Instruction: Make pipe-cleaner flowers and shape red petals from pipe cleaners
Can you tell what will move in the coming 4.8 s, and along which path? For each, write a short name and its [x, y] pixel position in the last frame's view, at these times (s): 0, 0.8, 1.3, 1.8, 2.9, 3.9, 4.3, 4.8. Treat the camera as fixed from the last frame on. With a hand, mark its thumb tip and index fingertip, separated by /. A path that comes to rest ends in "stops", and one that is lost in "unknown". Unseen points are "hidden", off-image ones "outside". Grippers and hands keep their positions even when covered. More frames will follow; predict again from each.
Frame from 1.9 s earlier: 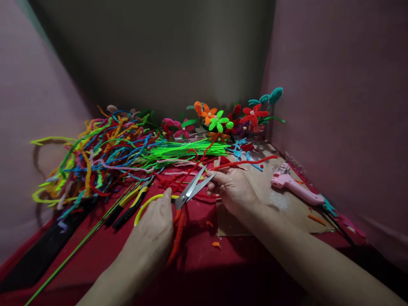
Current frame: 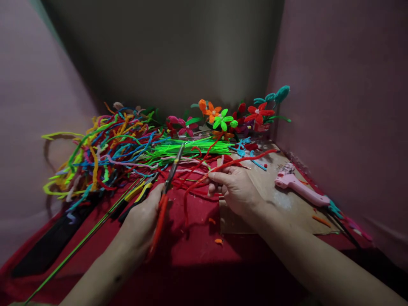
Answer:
scissors with red and yellow handles: [165, 192] [181, 183] [183, 182] [181, 203] [183, 201] [184, 203] [183, 202] [185, 205]
red pipe cleaner: [220, 168] [216, 175] [216, 177] [238, 170] [230, 173] [234, 173] [239, 174] [232, 173]
left hand: [167, 196]/[173, 198] [200, 193]/[201, 196] [200, 192]/[201, 200] [168, 215]/[179, 190] [167, 212]/[177, 185] [167, 214]/[178, 187] [171, 211]/[178, 184] [173, 214]/[181, 187]
right hand: [209, 174]/[210, 179] [202, 189]/[206, 188] [206, 184]/[208, 186] [215, 175]/[217, 174] [218, 181]/[218, 182] [216, 182]/[219, 181] [219, 182]/[220, 179] [217, 183]/[218, 183]

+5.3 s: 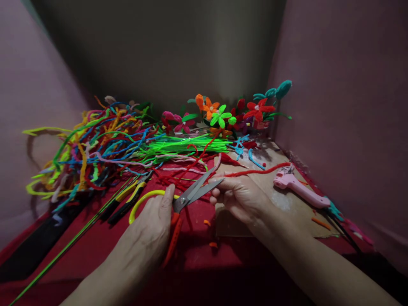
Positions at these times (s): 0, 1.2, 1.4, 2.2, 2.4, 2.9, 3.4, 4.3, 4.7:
scissors with red and yellow handles: hidden [176, 207] [176, 207] [179, 206] [180, 206] [181, 204] [158, 194] [161, 191] [137, 193]
red pipe cleaner: [229, 175] [229, 178] [229, 178] [228, 178] [228, 178] [231, 178] [230, 174] [228, 171] [222, 159]
right hand: [212, 184]/[212, 185] [212, 186]/[213, 185] [212, 186]/[212, 185] [213, 187]/[213, 187] [215, 189]/[216, 190] [212, 184]/[214, 189] [214, 177]/[216, 180] [209, 175]/[213, 181] [207, 163]/[212, 166]

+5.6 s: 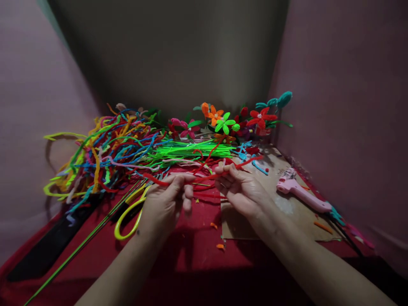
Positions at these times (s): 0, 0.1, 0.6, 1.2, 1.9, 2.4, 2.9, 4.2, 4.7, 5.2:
red pipe cleaner: [203, 178] [202, 176] [197, 190] hidden hidden hidden hidden hidden hidden hidden
bunch of red pipe cleaners: [203, 192] [203, 192] [203, 192] [196, 185] [205, 164] [208, 167] [202, 179] [197, 190] stops
left hand: [187, 178]/[194, 179] [178, 176]/[185, 177] [172, 187]/[176, 184] [190, 187]/[191, 189] [185, 177]/[188, 174] [189, 181]/[192, 183] [189, 183]/[191, 185] unknown
right hand: [226, 168]/[227, 170] [228, 169]/[229, 170] [226, 181]/[225, 176] [207, 201]/[196, 192] [240, 183]/[230, 167] [217, 184]/[213, 187] [225, 179]/[219, 173] [216, 192]/[201, 185] [213, 184]/[204, 185] [212, 183]/[202, 182]

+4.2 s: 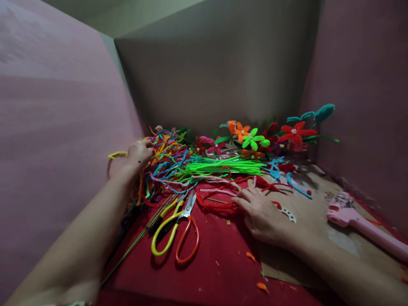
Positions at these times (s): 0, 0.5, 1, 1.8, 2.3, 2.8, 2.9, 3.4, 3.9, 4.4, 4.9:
red pipe cleaner: hidden hidden [134, 99] [229, 177] [225, 181] [238, 166] [237, 168] [236, 173] [248, 195] [245, 182] [247, 187]
right hand: [250, 214]/[233, 204] [247, 205]/[237, 204] [247, 204]/[236, 201] [248, 198]/[243, 207] [253, 200]/[250, 208] [281, 163]/[279, 168] [283, 161]/[278, 163] [269, 174]/[262, 174] [260, 181]/[259, 186] [258, 189]/[253, 195] [251, 196]/[256, 202]

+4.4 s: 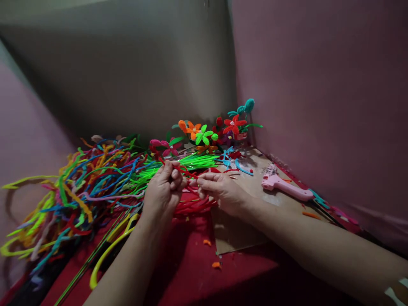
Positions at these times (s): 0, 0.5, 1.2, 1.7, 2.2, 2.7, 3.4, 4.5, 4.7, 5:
red pipe cleaner: [188, 176] [192, 181] [186, 187] [190, 176] [189, 172] [190, 171] [188, 172] [190, 172] stops
left hand: [174, 160]/[179, 165] [168, 157]/[174, 165] [167, 158]/[174, 164] [179, 161]/[189, 163] [199, 175]/[200, 179] [197, 175]/[200, 173] [192, 171]/[191, 169] [193, 170]/[193, 174] [199, 174]/[197, 183] [198, 174]/[196, 182]
right hand: [198, 179]/[196, 186] [198, 189]/[203, 193] [193, 199]/[190, 207] [197, 190]/[198, 197] [202, 183]/[197, 187] [198, 188]/[198, 190] [197, 190]/[199, 193] [196, 185]/[202, 196] [197, 182]/[205, 193] [202, 177]/[199, 187]

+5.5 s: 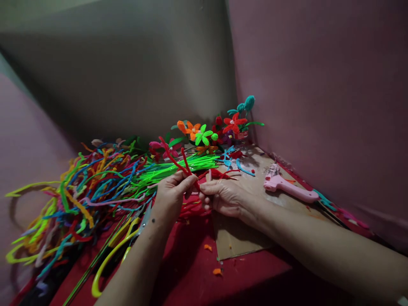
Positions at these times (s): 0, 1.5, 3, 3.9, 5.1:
red pipe cleaner: [191, 175] [193, 179] [200, 180] [191, 180] [183, 183]
left hand: [196, 177]/[194, 186] [190, 175]/[185, 169] [200, 181]/[197, 178] [197, 177]/[195, 186] [176, 171]/[176, 174]
right hand: [199, 189]/[200, 190] [201, 179]/[204, 186] [205, 175]/[207, 178] [200, 199]/[205, 204] [195, 199]/[202, 206]

